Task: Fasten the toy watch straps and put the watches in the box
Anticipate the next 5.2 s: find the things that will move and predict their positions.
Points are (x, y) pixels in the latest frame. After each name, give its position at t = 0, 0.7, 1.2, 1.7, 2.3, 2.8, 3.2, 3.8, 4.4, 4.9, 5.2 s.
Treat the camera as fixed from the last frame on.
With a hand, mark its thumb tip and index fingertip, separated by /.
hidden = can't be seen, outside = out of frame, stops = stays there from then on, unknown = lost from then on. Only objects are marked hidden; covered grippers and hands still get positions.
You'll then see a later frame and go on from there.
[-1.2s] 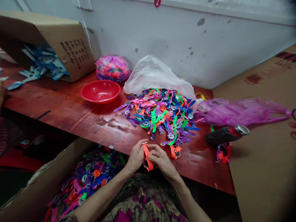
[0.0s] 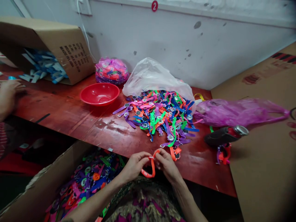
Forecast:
blue toy watch: hidden hidden (144, 147) (142, 155) (149, 155) (149, 158) (151, 167) (143, 161) (148, 157) stops
right hand: (157, 152)/(158, 155) (149, 123)/(147, 120) (144, 138)/(140, 137) (144, 168)/(142, 168) (152, 149)/(153, 155) (151, 150)/(152, 150) (151, 153)/(152, 155) (154, 165)/(150, 154) (153, 154)/(150, 156) (150, 151)/(148, 156) (151, 152)/(150, 157)

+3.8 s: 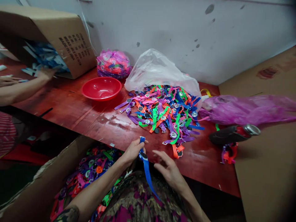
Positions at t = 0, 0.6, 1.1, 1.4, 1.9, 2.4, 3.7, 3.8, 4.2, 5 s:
blue toy watch: (144, 158) (149, 154) (148, 153) (150, 154) (152, 155) (156, 167) hidden hidden hidden hidden
orange toy watch: (178, 150) (178, 150) (178, 150) (178, 150) (178, 150) (178, 150) (150, 137) (159, 130) (159, 138) (148, 158)
left hand: (146, 143)/(148, 143) (147, 144)/(150, 140) (145, 144)/(149, 140) (146, 144)/(150, 141) (148, 146)/(153, 146) (153, 158)/(158, 160) (103, 164)/(101, 164) (113, 165)/(109, 169) (156, 143)/(156, 137) (159, 154)/(156, 159)
right hand: (155, 162)/(152, 151) (154, 151)/(151, 153) (152, 149)/(149, 153) (152, 149)/(152, 155) (155, 150)/(154, 156) (159, 161)/(156, 158) (153, 136)/(150, 134) (159, 130)/(160, 130) (162, 140)/(164, 141) (157, 153)/(152, 149)

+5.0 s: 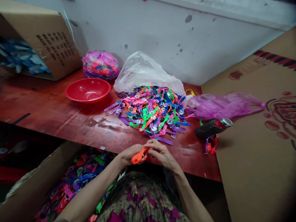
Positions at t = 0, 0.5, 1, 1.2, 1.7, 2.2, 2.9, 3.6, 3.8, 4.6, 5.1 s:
orange toy watch: (140, 157) (150, 147) (151, 155) (153, 155) (151, 157) (152, 158) (153, 155) (157, 160) (151, 164) hidden hidden
left hand: (149, 152)/(148, 156) (145, 148)/(146, 146) (149, 149)/(150, 147) (149, 152)/(149, 149) (147, 146)/(147, 147) (148, 144)/(147, 148) (150, 146)/(152, 146) (152, 154)/(156, 157) (146, 158)/(151, 160) (94, 134)/(93, 132) (126, 114)/(126, 111)
right hand: (148, 151)/(143, 147) (154, 145)/(150, 144) (155, 155)/(157, 150) (157, 151)/(160, 149) (155, 150)/(156, 155) (151, 152)/(153, 157) (155, 148)/(151, 142) (156, 149)/(154, 149) (154, 152)/(156, 155) (137, 134)/(134, 134) (140, 127)/(138, 127)

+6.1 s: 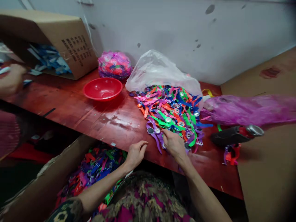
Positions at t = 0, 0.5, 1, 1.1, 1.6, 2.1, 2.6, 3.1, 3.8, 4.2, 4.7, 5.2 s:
purple toy watch: (151, 131) (149, 138) (144, 143) (144, 143) (164, 157) (166, 169) (159, 163) (156, 162) (165, 168) (164, 177) (145, 163) hidden
purple toy watch: (158, 131) (158, 131) (158, 131) (158, 131) (158, 131) (158, 131) (158, 131) (158, 131) (158, 131) (158, 131) (158, 131) (155, 124)
left hand: (147, 145)/(150, 144) (150, 138)/(148, 135) (144, 137)/(147, 134) (144, 136)/(146, 133) (160, 146)/(164, 140) (171, 152)/(172, 157) (158, 143)/(160, 139) (154, 139)/(157, 141) (165, 152)/(169, 154) (166, 164)/(172, 168) (146, 161)/(145, 168) (124, 162)/(120, 168)
right hand: (165, 135)/(163, 131) (157, 149)/(155, 147) (161, 161)/(160, 157) (159, 160)/(159, 157) (171, 157)/(175, 145) (171, 163)/(175, 148) (167, 177)/(164, 155) (165, 182)/(159, 161) (166, 156)/(165, 141) (171, 168)/(172, 165) (170, 148)/(170, 149) (155, 129)/(155, 122)

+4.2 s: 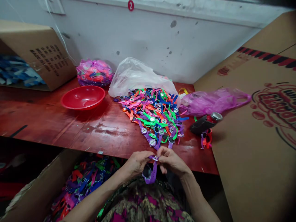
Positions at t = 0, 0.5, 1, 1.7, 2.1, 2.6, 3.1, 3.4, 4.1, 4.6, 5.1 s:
purple toy watch: (151, 170) (133, 163) hidden hidden hidden hidden hidden hidden hidden hidden hidden
purple toy watch: (144, 131) (144, 131) (141, 125) (139, 140) (136, 138) (140, 143) (138, 155) (141, 152) (144, 153) (145, 155) (146, 155)
left hand: (151, 158)/(157, 161) (133, 160)/(134, 168) (113, 167)/(110, 175) (136, 143)/(140, 146) (132, 137)/(135, 139) (142, 147)/(142, 138) (140, 138)/(141, 138) (141, 141)/(142, 139) (138, 144)/(141, 141) (138, 146)/(141, 142) (139, 147)/(143, 142)
right hand: (156, 160)/(157, 157) (154, 144)/(155, 144) (141, 129)/(141, 123) (139, 146)/(134, 142) (142, 154)/(137, 150) (143, 145)/(137, 139) (136, 168)/(129, 166) (142, 151)/(141, 155) (145, 147)/(146, 152) (146, 150)/(145, 156) (147, 149)/(148, 155)

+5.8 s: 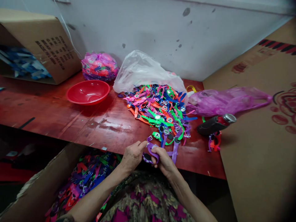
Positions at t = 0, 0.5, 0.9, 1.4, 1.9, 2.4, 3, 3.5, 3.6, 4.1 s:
purple toy watch: (150, 155) (148, 155) (147, 169) (135, 165) hidden hidden hidden hidden hidden hidden
purple toy watch: (155, 146) (155, 146) (155, 146) (155, 146) (148, 141) (142, 143) (134, 146) (146, 154) (146, 155) (146, 157)
left hand: (142, 147)/(148, 143) (144, 148)/(148, 146) (146, 158)/(149, 161) (135, 160)/(137, 165) (131, 155)/(131, 157) (141, 144)/(143, 142) (128, 132)/(127, 134) (143, 140)/(142, 141) (143, 141)/(143, 142) (142, 146)/(146, 145)
right hand: (152, 149)/(152, 157) (150, 148)/(151, 152) (150, 160)/(149, 159) (159, 145)/(157, 146) (146, 143)/(145, 141) (143, 150)/(139, 144) (152, 157)/(150, 157) (148, 146)/(148, 137) (145, 146)/(147, 135) (146, 147)/(145, 141)

